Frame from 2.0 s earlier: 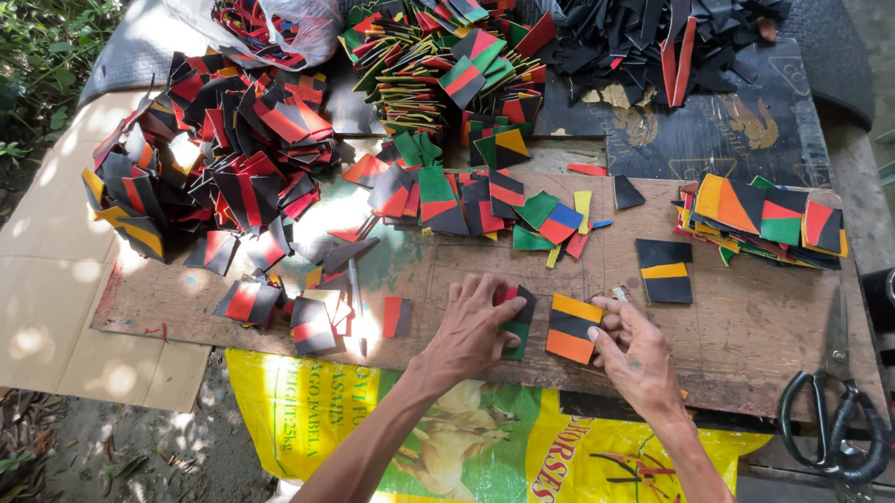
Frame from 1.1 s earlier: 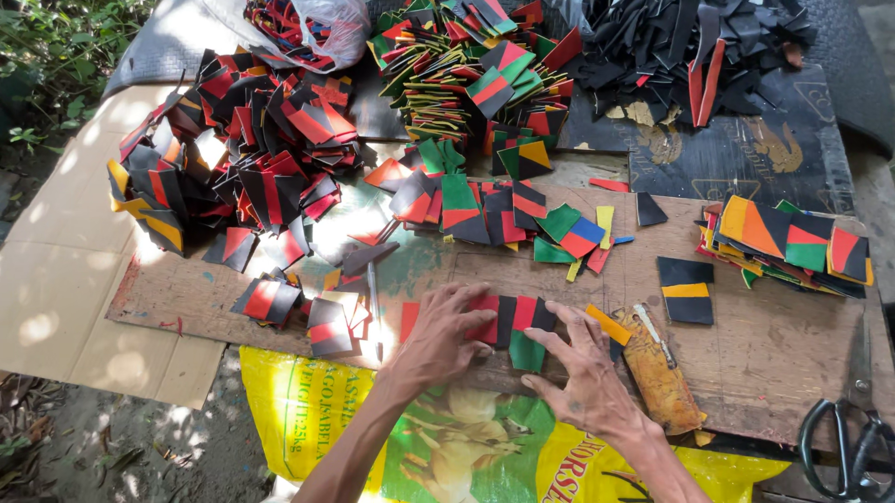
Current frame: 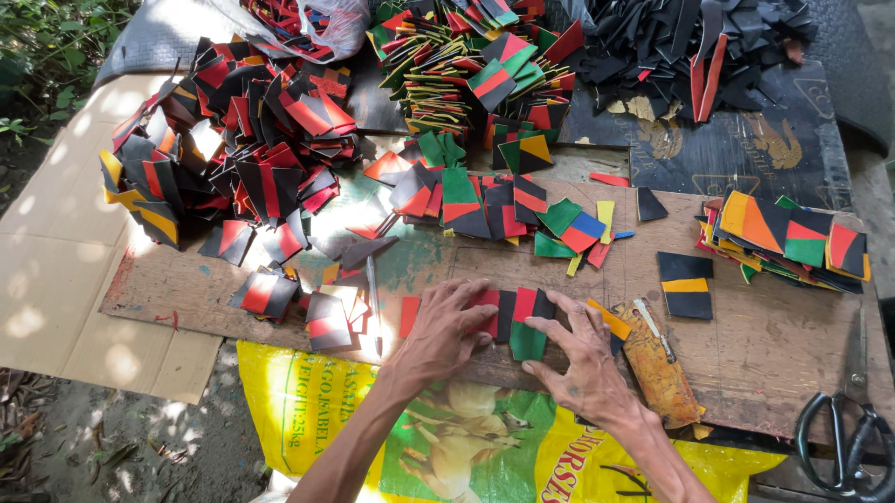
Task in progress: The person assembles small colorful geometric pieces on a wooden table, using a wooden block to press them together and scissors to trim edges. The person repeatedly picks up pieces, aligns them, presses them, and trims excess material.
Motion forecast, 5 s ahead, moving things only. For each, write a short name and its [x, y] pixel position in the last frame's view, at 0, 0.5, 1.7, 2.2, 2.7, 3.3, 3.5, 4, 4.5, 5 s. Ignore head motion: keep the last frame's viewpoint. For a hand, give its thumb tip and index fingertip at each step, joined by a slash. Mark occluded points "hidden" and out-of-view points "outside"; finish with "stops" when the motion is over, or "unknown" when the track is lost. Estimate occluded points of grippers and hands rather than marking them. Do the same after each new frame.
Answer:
yellow, black and orange striped piece: [608, 323] [597, 335] [597, 340] [582, 332] [631, 328] [592, 352] [591, 349] [582, 329] [597, 327] [599, 334]
left hand: [488, 342]/[496, 309] [474, 344]/[471, 326] [484, 344]/[484, 328] [485, 343]/[487, 325] [486, 342]/[490, 325] [499, 337]/[504, 320] [499, 338]/[505, 321] [490, 338]/[495, 322] [471, 365]/[469, 362] [475, 393]/[475, 377]
right hand: [530, 368]/[531, 320] [597, 347]/[617, 309] [600, 379]/[609, 310] [580, 371]/[593, 290] [623, 336]/[641, 315] [614, 372]/[629, 316] [586, 386]/[594, 313] [581, 366]/[590, 294] [588, 368]/[605, 295] [589, 371]/[622, 301]

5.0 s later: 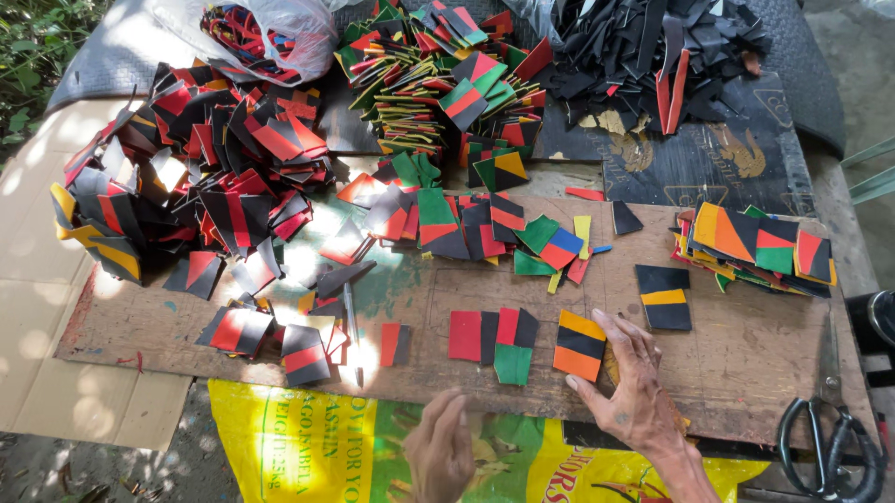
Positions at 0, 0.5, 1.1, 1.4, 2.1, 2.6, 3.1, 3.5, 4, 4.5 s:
yellow, black and orange striped piece: [579, 345] [589, 333] [588, 317] stops
narrow yellow and green strip: [582, 233] [582, 233] [578, 224] [584, 212] [558, 238] stops
left hand: [460, 411]/[459, 395] [458, 413]/[461, 392] [459, 408]/[463, 387] [458, 411]/[463, 389] [462, 413]/[466, 393] [473, 404]/[476, 393] [487, 385]/[476, 382] [470, 401]/[471, 389] [202, 190]/[181, 182] [183, 181]/[177, 181]
right hand: [571, 382]/[599, 312] [579, 360]/[608, 308] [583, 228]/[594, 212] [586, 214]/[591, 202] [589, 252]/[580, 238] [573, 342]/[571, 330] [560, 324]/[554, 311] [565, 334]/[555, 322] [566, 336]/[563, 326] [568, 343]/[567, 334]

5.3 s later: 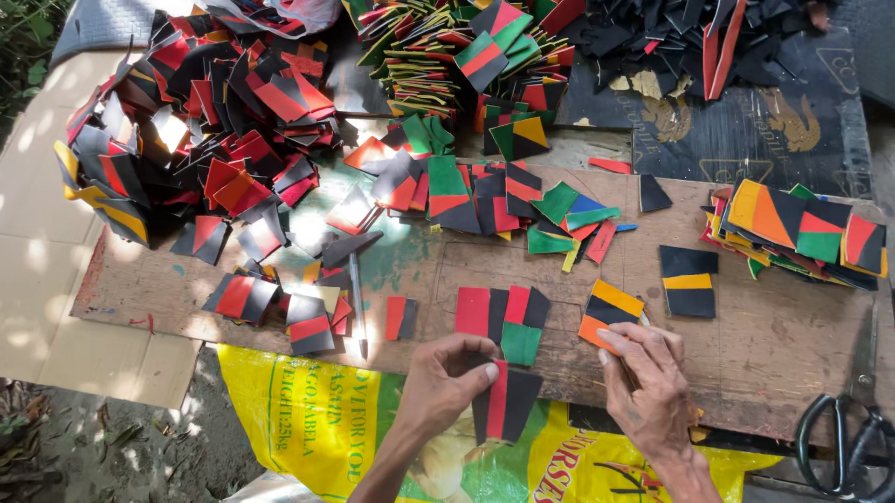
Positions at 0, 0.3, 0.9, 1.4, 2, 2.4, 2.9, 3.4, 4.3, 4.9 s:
yellow, black and orange striped piece: [611, 316] [611, 316] [611, 316] [611, 316] [611, 316] [611, 316] [611, 316] [611, 316] [611, 316] [646, 323]
red piece with black edge band: [481, 313] [481, 313] [481, 313] [481, 313] [481, 313] [481, 313] [481, 313] [481, 313] [486, 315] [578, 348]
black piece with red center stripe: [503, 402] [442, 417] [471, 413] [333, 318] [241, 236] stops
left hand: [492, 370]/[493, 354] [450, 360]/[453, 360] [478, 351]/[477, 337] [315, 298]/[306, 274] [275, 253]/[261, 225] [412, 317]/[408, 296] [421, 319]/[417, 302] [441, 330]/[435, 291] [477, 339]/[471, 288] [550, 332]/[600, 311]
right hand: [607, 352]/[606, 334] [548, 376]/[562, 331] [527, 344]/[546, 285] [588, 303]/[598, 265] [552, 324]/[559, 291] [525, 347]/[544, 286] [530, 350]/[540, 287] [532, 352]/[542, 288] [558, 351]/[561, 314] [628, 353]/[625, 324]

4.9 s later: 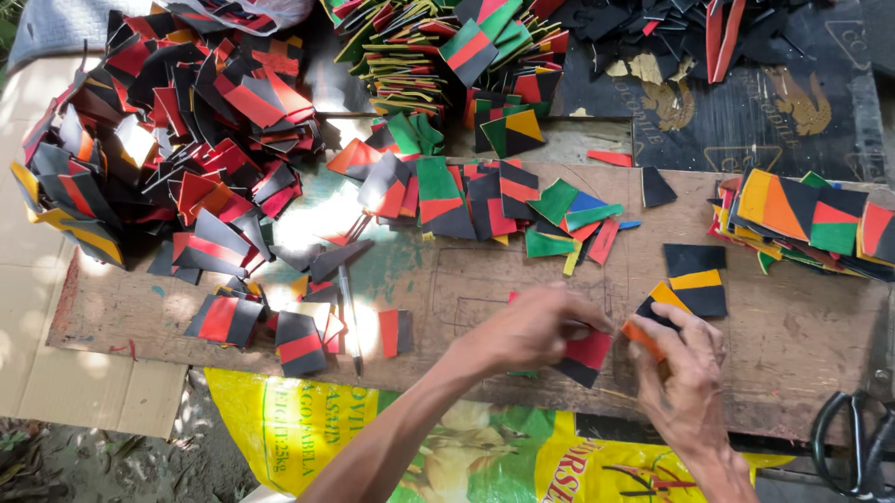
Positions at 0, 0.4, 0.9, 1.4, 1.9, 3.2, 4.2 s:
red, black and green piece: [522, 366] [543, 328] [493, 315] [483, 303] [483, 303] [513, 324] [511, 330]
red piece with black edge band: [583, 352] [587, 342] [562, 336] [563, 327] stops
left hand: [552, 335]/[606, 312] [525, 385]/[540, 299] [494, 364]/[503, 275] [536, 358]/[553, 295] [465, 299]/[451, 258] [494, 280]/[503, 272] [480, 378]/[474, 376]
right hand: [636, 351]/[632, 321] [594, 370]/[607, 311] [562, 366]/[577, 297] [597, 361]/[600, 337] [568, 352]/[571, 336] [546, 349]/[542, 320] [697, 333]/[700, 307]

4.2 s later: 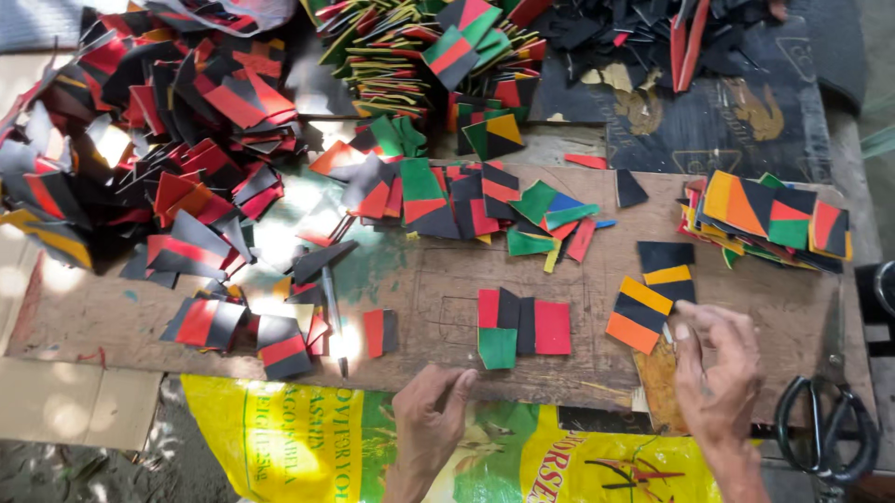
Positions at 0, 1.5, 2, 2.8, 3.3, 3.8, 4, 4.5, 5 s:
yellow, black and orange striped piece: [639, 314] [398, 339] [384, 298] stops
black piece with red-orange corner: [368, 189] [368, 189] [368, 189] [375, 186] [432, 292] [456, 323] [458, 321] [458, 323] [453, 326]
black piece with yellow stripe: [667, 274] [679, 282] [631, 263] [630, 272] stops
left hand: [470, 377]/[465, 375] [389, 348]/[368, 316] [367, 308]/[344, 281] [379, 200]/[348, 181] [406, 303]/[401, 282] [439, 340]/[435, 322] [442, 339]/[438, 323] [427, 344]/[424, 319] [445, 346]/[437, 335]
right hand: [676, 332]/[678, 307] [679, 309]/[724, 277] [627, 281]/[636, 257] [519, 267]/[517, 242] [491, 364]/[490, 326] stops

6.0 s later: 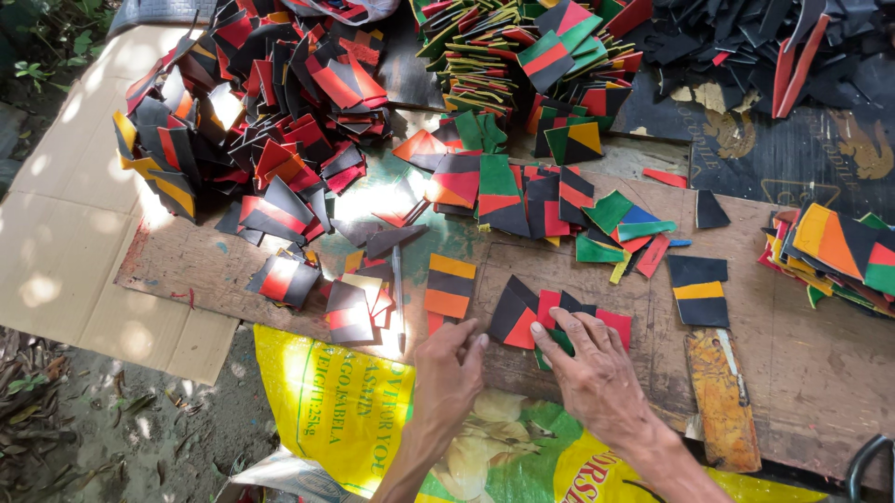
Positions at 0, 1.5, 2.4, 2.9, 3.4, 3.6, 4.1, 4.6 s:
red, black and green piece: [552, 324] [570, 347] stops
worn wooden block: [722, 398] [772, 393] [569, 325] [562, 321] [560, 321] [562, 321] [564, 324] [549, 324]
left hand: [482, 338]/[474, 321] [482, 339]/[477, 319] [528, 292]/[527, 280] [488, 302]/[482, 278] [494, 310]/[490, 287] [495, 306]/[494, 287] [490, 326]/[481, 309] [487, 331]/[479, 316]
right hand: [556, 364]/[541, 327] [758, 416]/[771, 396] [624, 350]/[618, 328] [612, 355]/[615, 329] [615, 352]/[617, 330] [616, 352]/[616, 329] [600, 352]/[613, 324] [578, 359]/[578, 324]

